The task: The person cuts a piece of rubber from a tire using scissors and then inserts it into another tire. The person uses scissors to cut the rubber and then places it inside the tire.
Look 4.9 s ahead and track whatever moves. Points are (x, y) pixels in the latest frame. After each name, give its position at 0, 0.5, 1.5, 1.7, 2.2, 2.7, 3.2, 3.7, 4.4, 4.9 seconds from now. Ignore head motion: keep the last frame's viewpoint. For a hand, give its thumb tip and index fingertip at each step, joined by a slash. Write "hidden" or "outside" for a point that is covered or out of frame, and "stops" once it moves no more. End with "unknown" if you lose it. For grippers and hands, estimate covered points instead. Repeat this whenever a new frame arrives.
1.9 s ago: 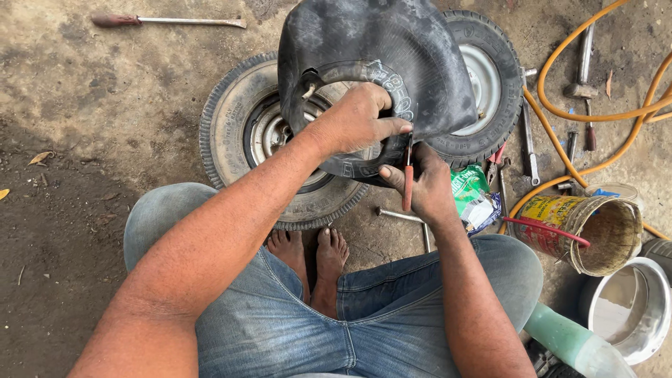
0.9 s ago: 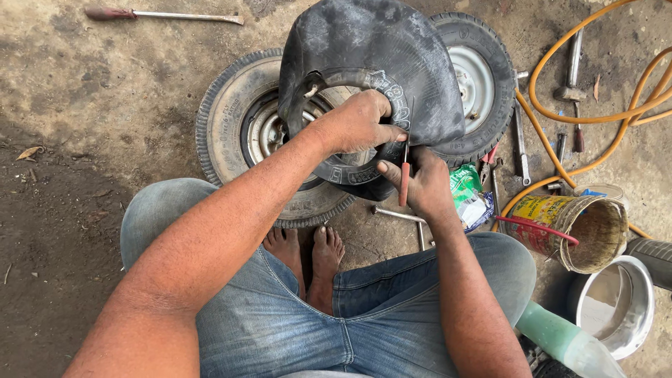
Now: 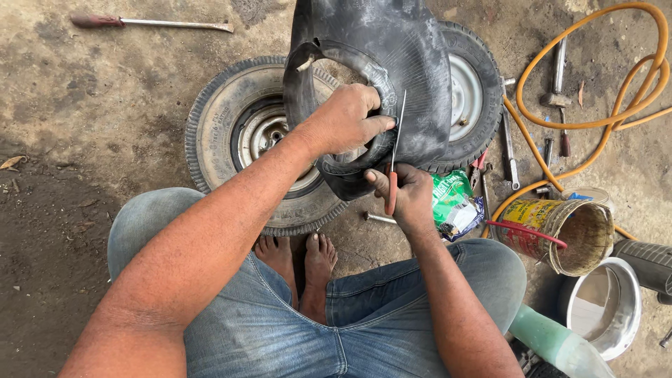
black rubber inner tube: (394, 63) (387, 67) (403, 68) (401, 67) (396, 72) (396, 71) (397, 77) (402, 82) (398, 74) (398, 77)
orange-handled scissors: (394, 163) (397, 171) (392, 163) (391, 164) (399, 163) (397, 165) (400, 165) (399, 176) (391, 169) (392, 171)
left hand: (392, 127)/(368, 126) (395, 138)/(374, 134) (389, 125)/(385, 118) (387, 128)/(380, 122) (390, 134)/(383, 129) (393, 130)/(381, 130) (396, 124)/(367, 123) (399, 136)/(377, 123) (388, 134)/(371, 125) (388, 142)/(371, 129)
right hand: (370, 173)/(381, 185) (370, 174)/(394, 189) (370, 169)/(371, 182) (368, 170)/(371, 177) (375, 166)/(376, 184) (378, 170)/(377, 184) (378, 176)/(376, 181) (371, 177)/(388, 169) (363, 176)/(385, 176) (365, 176)/(393, 180)

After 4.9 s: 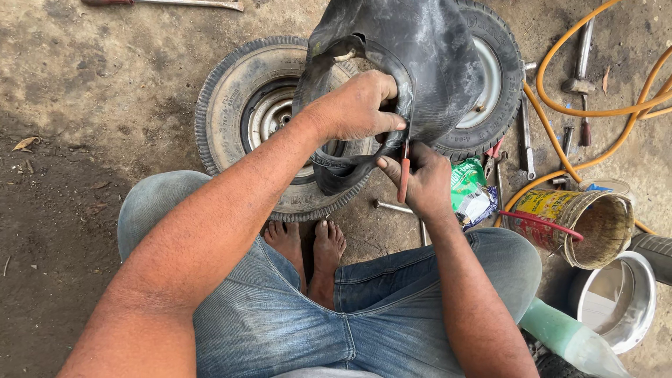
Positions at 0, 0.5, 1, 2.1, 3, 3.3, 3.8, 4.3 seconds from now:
black rubber inner tube: (415, 58) (412, 56) (412, 53) (409, 63) (412, 65) (413, 68) (403, 68) (397, 52)
orange-handled scissors: (405, 158) (410, 151) (409, 154) (411, 157) (412, 158) (408, 158) (403, 152) (385, 155)
left hand: (402, 126)/(385, 113) (406, 126)/(392, 119) (404, 114)/(382, 106) (404, 131)/(389, 123) (404, 125)/(379, 119) (399, 129)/(384, 127) (396, 131)/(390, 129) (379, 114)/(372, 112)
right hand: (377, 162)/(405, 167) (379, 163)/(393, 170) (386, 161)/(396, 169) (380, 163)/(405, 171) (382, 162)/(402, 170) (377, 164)/(402, 176) (378, 165)/(392, 175) (367, 169)/(368, 178)

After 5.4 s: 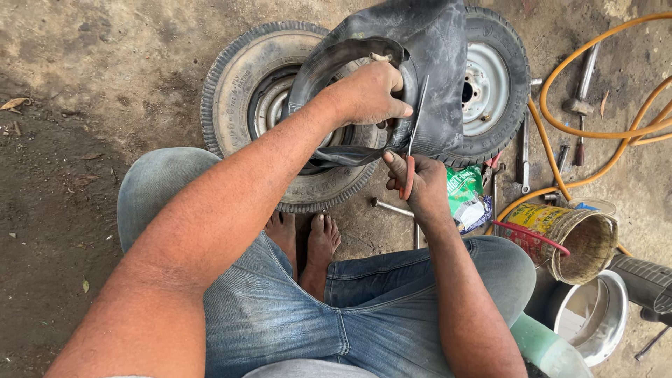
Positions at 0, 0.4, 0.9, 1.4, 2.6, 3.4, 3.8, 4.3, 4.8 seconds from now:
black rubber inner tube: (422, 58) (426, 61) (430, 64) (438, 58) (427, 60) (433, 71) (441, 61) (431, 56) (428, 54)
orange-handled scissors: (411, 150) (417, 154) (417, 155) (420, 152) (425, 146) (416, 149) (423, 149) stops
left hand: (404, 115)/(381, 109) (413, 125)/(391, 119) (416, 118)/(403, 121) (420, 98)/(405, 100) (412, 123)/(404, 121) (416, 118)/(408, 125) (419, 119)/(406, 113) (423, 116)/(420, 115) (427, 116)/(426, 98)
right hand: (385, 155)/(390, 177) (391, 157)/(395, 169) (391, 156)/(406, 168) (393, 158)/(403, 169) (399, 164)/(440, 154) (398, 151)/(390, 172) (400, 152)/(406, 169) (400, 157)/(411, 172) (397, 167)/(439, 155)

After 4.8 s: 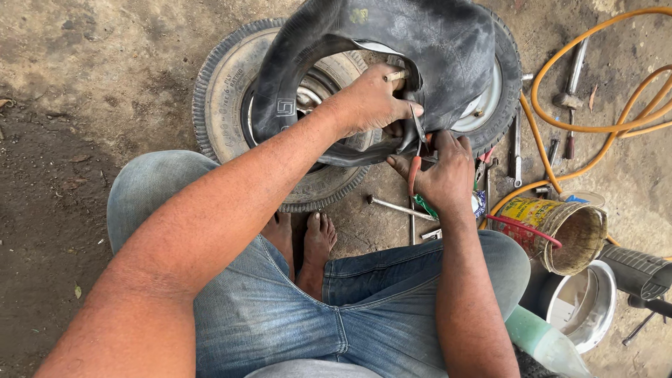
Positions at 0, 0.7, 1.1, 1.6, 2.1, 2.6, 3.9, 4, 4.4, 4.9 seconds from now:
black rubber inner tube: (420, 50) (429, 55) (433, 61) (415, 57) (413, 61) (416, 62) (437, 69) (457, 80) (361, 62) (367, 75)
orange-handled scissors: (420, 145) (411, 152) (417, 148) (413, 150) (410, 157) (404, 154) (374, 149) (381, 162) (354, 156) (354, 162)
left hand: (419, 113)/(418, 94) (415, 115)/(410, 96) (400, 62)/(385, 16) (399, 108)/(387, 84) (400, 95)/(395, 95) (398, 99)/(391, 96) (379, 67)/(384, 59) (406, 80)/(420, 49) (324, 140)/(328, 128) (327, 150)/(331, 150)
right hand: (391, 164)/(432, 151) (380, 162)/(414, 166) (389, 154)/(410, 160) (391, 164)/(400, 172) (387, 169)/(417, 166) (373, 168)/(403, 162) (357, 167)/(348, 171) (366, 169)/(345, 180) (354, 145)/(334, 172) (352, 148)/(334, 173)

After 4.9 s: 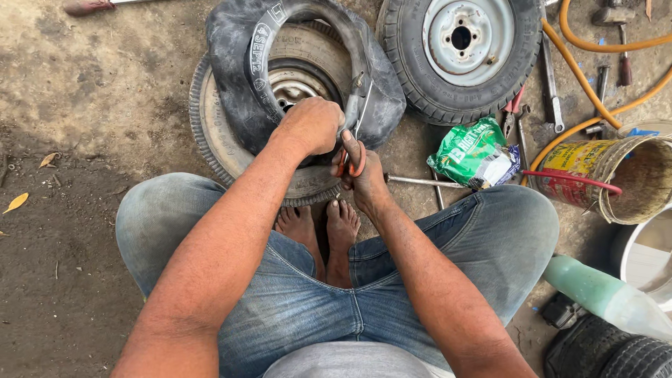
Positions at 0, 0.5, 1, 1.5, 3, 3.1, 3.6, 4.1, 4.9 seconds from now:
black rubber inner tube: (352, 47) (349, 52) (351, 57) (348, 58) (339, 67) (336, 67) (339, 69) (346, 59) (380, 40)
orange-handled scissors: (354, 142) (357, 131) (359, 132) (354, 135) (355, 138) (354, 137) (354, 138) (341, 149) (367, 146)
left hand: (328, 135)/(332, 135) (319, 139)/(327, 140) (325, 147)/(323, 139) (324, 149)/(329, 143) (324, 167)/(323, 153) (324, 169)/(324, 155) (325, 171)/(323, 160) (360, 86)/(334, 74) (334, 21)/(348, 17)
right hand: (348, 128)/(338, 158) (355, 122)/(341, 152) (355, 124)/(346, 150) (347, 129)/(340, 157) (348, 132)/(343, 164) (347, 133)/(345, 162) (342, 133)/(344, 164) (334, 140)/(319, 169) (349, 177)/(335, 161)

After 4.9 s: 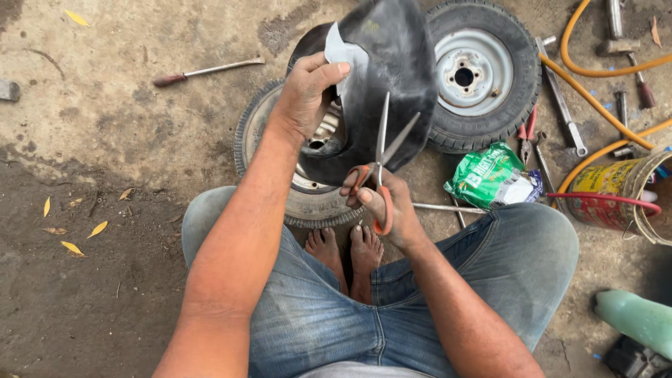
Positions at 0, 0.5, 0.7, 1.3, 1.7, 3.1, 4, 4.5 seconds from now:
black rubber inner tube: (380, 79) (393, 36) (401, 57) (410, 66) (403, 68) (418, 69) (417, 74) (448, 92)
orange-handled scissors: (378, 166) (364, 168) (386, 146) (396, 150) (395, 149) (401, 150) (400, 151) (398, 156)
left hand: (342, 68)/(353, 65) (383, 79)/(369, 82) (398, 106)/(393, 104) (396, 108)/(396, 108) (391, 108)/(393, 110) (401, 112)/(392, 117) (392, 126)/(371, 128) (412, 120)/(387, 121)
right hand: (361, 191)/(352, 182) (360, 173)/(335, 189) (376, 148)/(353, 167) (384, 153)/(374, 170) (378, 156)/(372, 169) (391, 153)/(378, 172) (388, 159)/(379, 178) (389, 158)/(363, 173)

